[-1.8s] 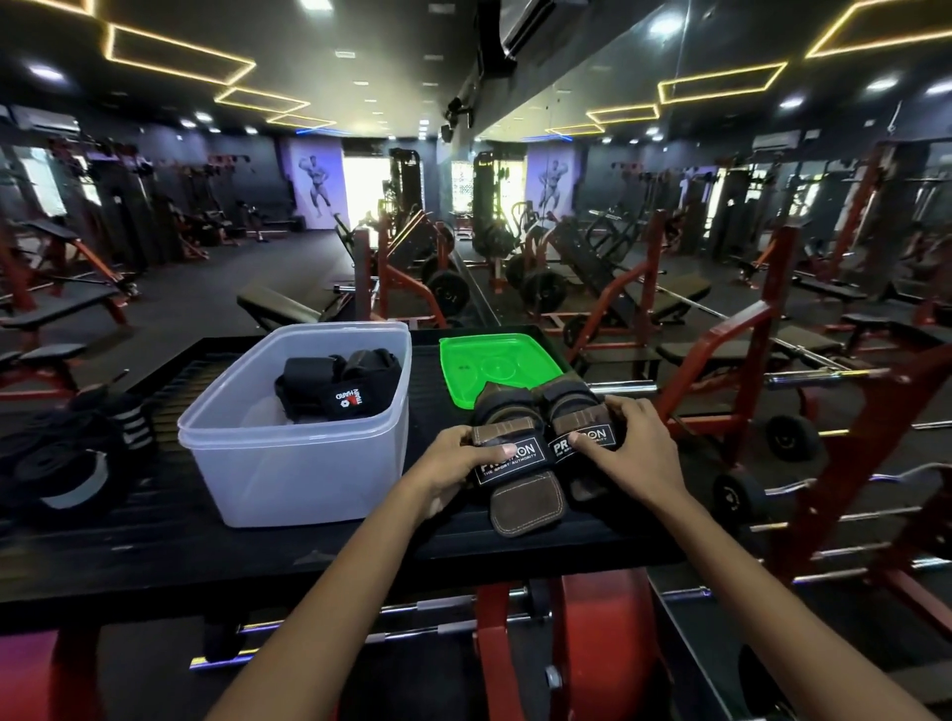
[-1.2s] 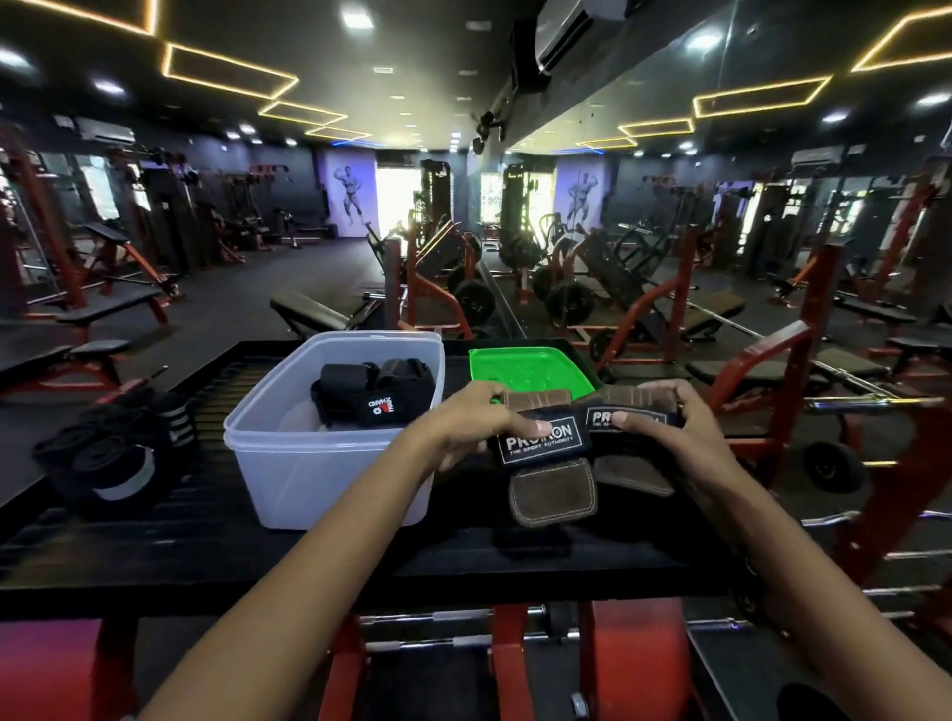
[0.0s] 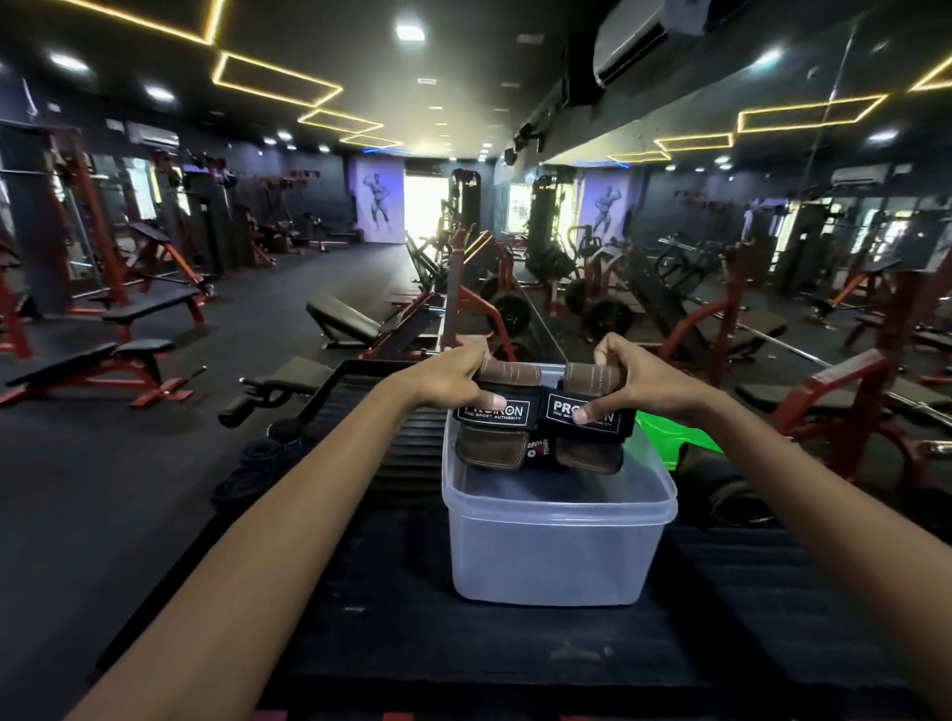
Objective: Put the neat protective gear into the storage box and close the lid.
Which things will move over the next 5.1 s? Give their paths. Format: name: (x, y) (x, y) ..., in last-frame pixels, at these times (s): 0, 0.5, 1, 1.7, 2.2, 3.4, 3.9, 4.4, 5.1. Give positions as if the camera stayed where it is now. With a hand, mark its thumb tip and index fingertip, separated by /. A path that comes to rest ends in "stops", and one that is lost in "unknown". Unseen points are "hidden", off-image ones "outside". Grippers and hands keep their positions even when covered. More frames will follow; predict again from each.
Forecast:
brown PROIRON lifting grip: (497, 413) (495, 438) (494, 450) (499, 450) (496, 457) (493, 457) (493, 457) (512, 446) (512, 446)
brown PROIRON lifting grip: (588, 416) (573, 447) (572, 457) (573, 457) (572, 461) (570, 461) (572, 460) (568, 443) (568, 443)
left hand: (507, 413)/(485, 382) (499, 423)/(484, 400) (491, 450)/(492, 412) (491, 444)/(496, 406) (507, 461)/(503, 391) (499, 477)/(493, 417) (517, 453)/(510, 380) (632, 410)/(623, 387) (761, 459)/(714, 441)
right hand: (576, 428)/(600, 373) (573, 456)/(572, 396) (574, 462)/(562, 410) (579, 469)/(554, 419) (576, 477)/(557, 408) (568, 482)/(538, 411) (554, 454)/(541, 390) (630, 408)/(631, 390) (776, 460)/(781, 447)

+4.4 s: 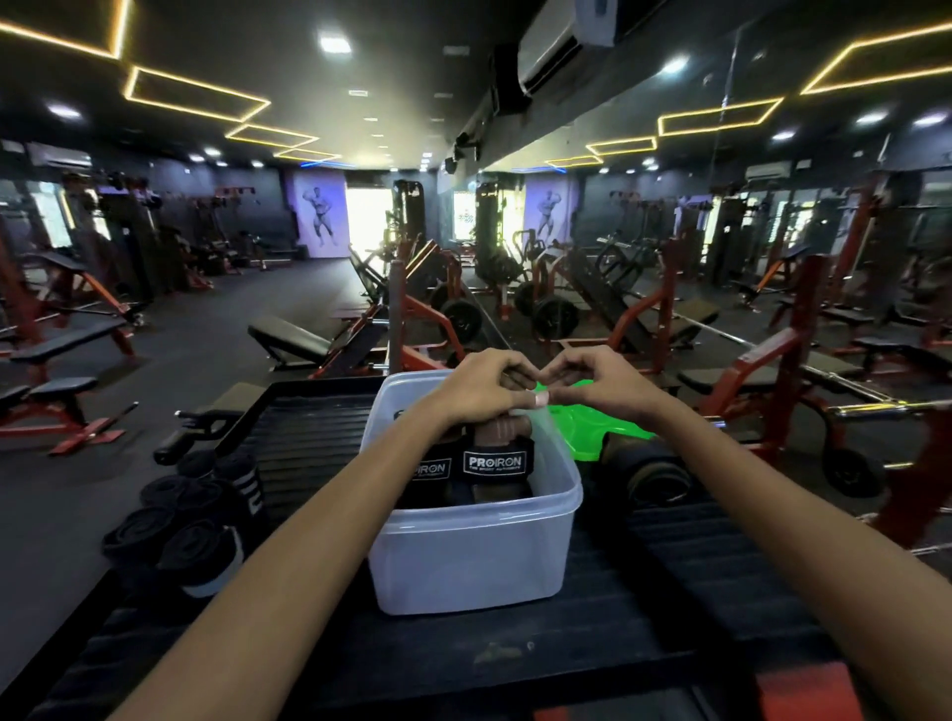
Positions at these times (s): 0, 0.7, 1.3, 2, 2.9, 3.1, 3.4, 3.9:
olive and black lifting grip: (649, 473) (665, 474) (660, 468) (663, 414) (434, 450) (428, 455) (425, 456) (432, 471)
olive and black lifting grip: hidden (719, 460) (704, 453) (724, 408) (516, 437) (509, 443) (505, 450) (505, 458)
left hand: (547, 405)/(540, 384) (671, 440)/(632, 427) (678, 456)/(636, 463) (688, 424)/(639, 392) (427, 454)/(416, 427) (423, 462)/(411, 442) (416, 461)/(399, 445) (419, 481)/(409, 461)
right hand: (547, 404)/(547, 386) (687, 439)/(692, 426) (686, 442)/(712, 429) (711, 412)/(699, 391) (518, 450)/(519, 423) (504, 456)/(508, 434) (505, 464)/(516, 436) (525, 482)/(526, 452)

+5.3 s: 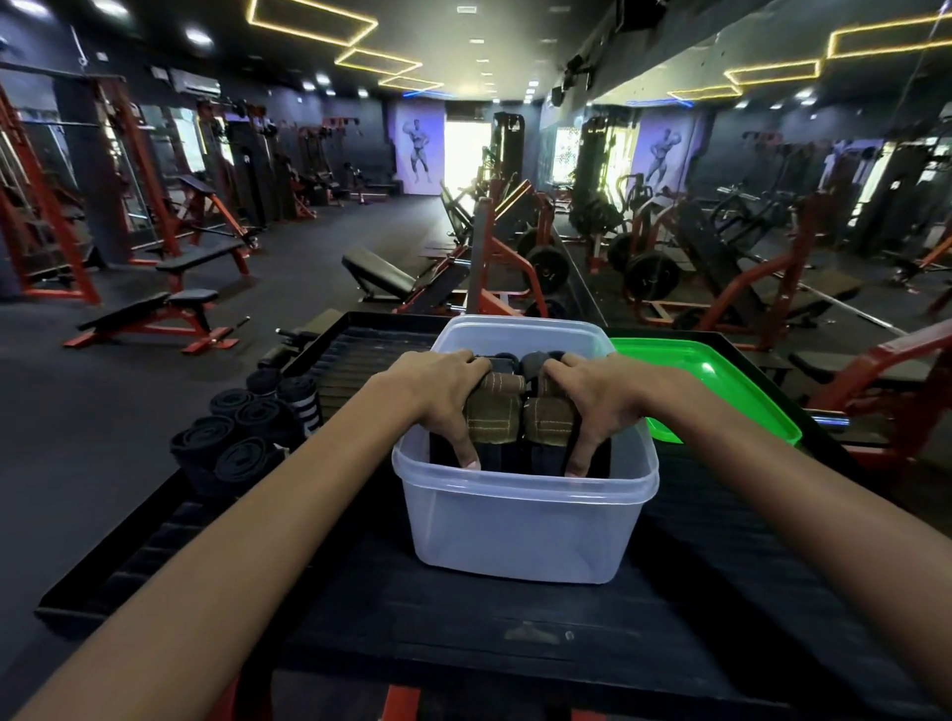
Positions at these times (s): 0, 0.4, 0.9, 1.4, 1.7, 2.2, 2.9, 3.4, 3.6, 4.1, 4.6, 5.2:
rolled black wrap with grey stripe: (204, 450) (204, 450) (204, 450) (204, 450) (204, 450) (203, 463) (198, 488) (186, 514) (200, 502) (198, 438) (448, 361) (449, 439)
rolled black wrap with grey stripe: (247, 465) (247, 465) (247, 465) (247, 465) (247, 465) (261, 472) (301, 484) (315, 482) (324, 479) (351, 446) (545, 383) (547, 449)
left hand: (478, 468)/(487, 381) (487, 464)/(495, 374) (475, 396)/(473, 368) (435, 388)/(452, 380) (427, 392)/(435, 386) (197, 468)/(189, 416) (209, 465)/(213, 426) (183, 513)/(232, 459) (201, 503)/(237, 447) (231, 436)/(269, 379) (476, 344)/(465, 303) (481, 458)/(473, 423)
right hand: (569, 485)/(547, 389) (545, 473)/(536, 379) (543, 390)/(553, 388) (544, 385)/(552, 390) (523, 372)/(537, 376) (228, 503)/(233, 458) (258, 488)/(279, 473) (301, 469)/(252, 464) (267, 428)/(252, 462) (262, 433)/(312, 393) (495, 374)/(493, 361) (506, 461)/(510, 464)

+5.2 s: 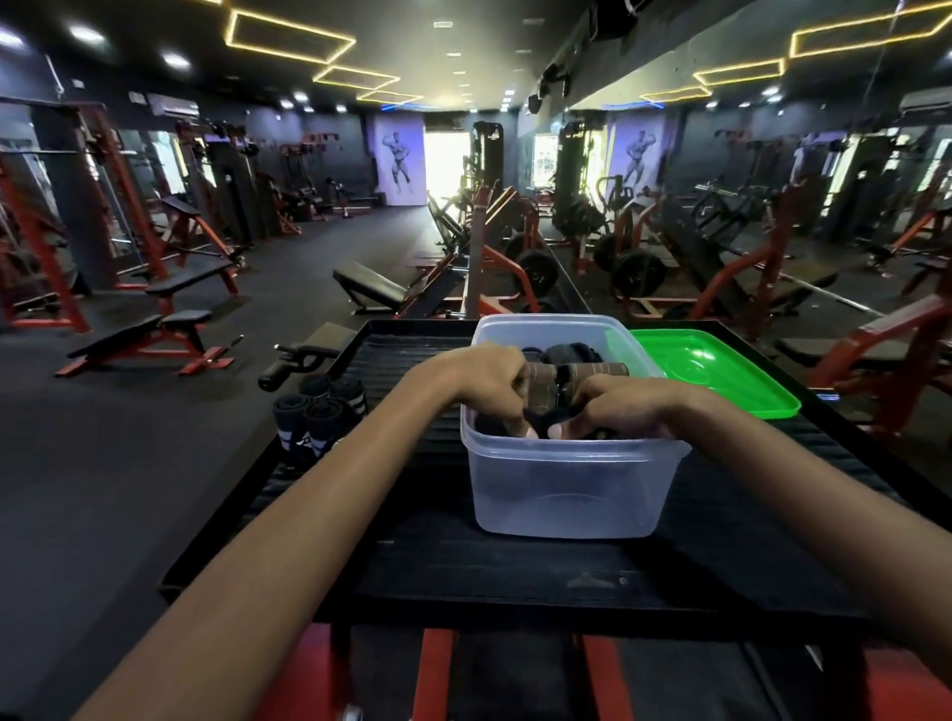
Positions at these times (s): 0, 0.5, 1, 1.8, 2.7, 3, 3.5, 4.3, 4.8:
rolled black wrap with grey stripe: (501, 421) (498, 423) (498, 427) (516, 464) hidden hidden hidden hidden hidden
rolled black wrap with grey stripe: (583, 427) (580, 425) (576, 426) (589, 460) hidden hidden hidden hidden hidden
left hand: (533, 434)/(520, 406) (517, 426)/(517, 407) (516, 434)/(520, 426) (521, 469)/(518, 454) (520, 439)/(523, 455) (531, 413)/(532, 411) (437, 382)/(448, 374) (282, 438)/(268, 399) (299, 453)/(300, 409)
right hand: (553, 437)/(558, 439) (557, 438)/(549, 431) (562, 446)/(537, 432) (588, 481)/(553, 461) (549, 456)/(560, 477) (533, 429)/(545, 439) (500, 371)/(499, 375) (332, 451)/(355, 394) (317, 473)/(333, 429)

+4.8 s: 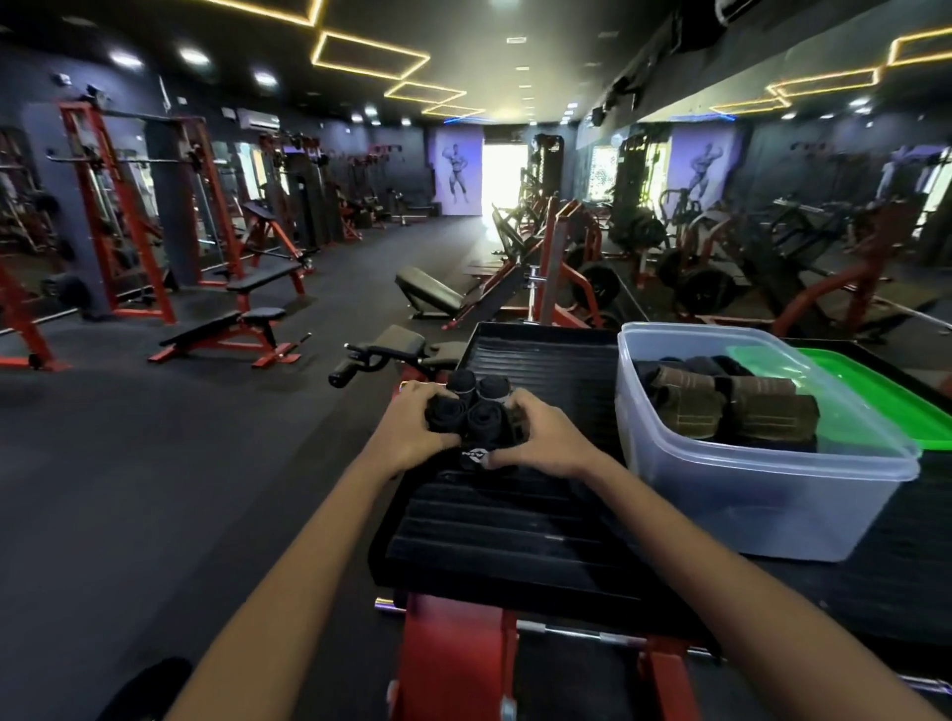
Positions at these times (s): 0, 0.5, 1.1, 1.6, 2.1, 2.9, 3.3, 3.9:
rolled black wrap with white logo: (446, 421) (522, 336) (744, 362) (747, 390) (737, 411) (741, 423) (737, 422) (785, 411)
rolled black wrap with white logo: (485, 431) (586, 359) (858, 399) (851, 419) (832, 435) (821, 485) (834, 511) (834, 511)
left hand: (458, 444)/(457, 402) (547, 353)/(546, 314) (766, 386)/(760, 334) (768, 417)/(748, 371) (751, 436)/(744, 385) (750, 444)/(752, 404) (745, 441)/(741, 394) (735, 450)/(726, 439)
right hand: (484, 465)/(498, 423) (591, 375)/(594, 330) (844, 428)/(814, 384) (843, 451)/(810, 393) (837, 462)/(795, 421) (816, 500)/(750, 411) (757, 438)/(751, 395) (786, 410)/(772, 382)

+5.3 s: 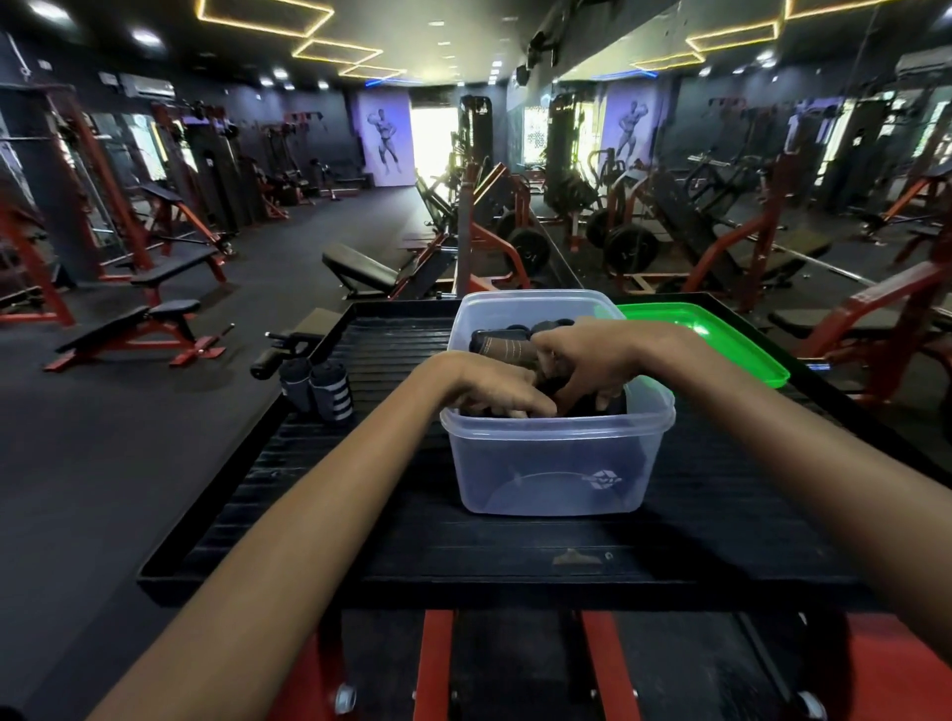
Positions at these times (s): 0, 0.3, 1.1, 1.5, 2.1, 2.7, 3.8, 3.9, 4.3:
rolled black wrap with white logo: (568, 395) (565, 404) (580, 412) hidden hidden hidden hidden hidden hidden
small rolled black striped wrap: (332, 391) (332, 391) (332, 391) (332, 391) (332, 391) (332, 391) (334, 387) (334, 385) (341, 370)
left hand: (547, 422)/(538, 428) (539, 410)/(536, 409) (552, 423)/(552, 396) (547, 422)/(542, 398) (534, 386)/(532, 373) (335, 373)/(337, 367) (306, 392)/(290, 356) (305, 390)/(290, 355) (301, 364)/(279, 334)
right hand: (555, 410)/(549, 377) (555, 411)/(561, 401) (611, 413)/(596, 410) (599, 419)/(600, 414) (558, 372)/(567, 360) (407, 347)/(412, 346) (320, 410)/(342, 381) (320, 406)/(339, 383) (329, 371)/(341, 369)

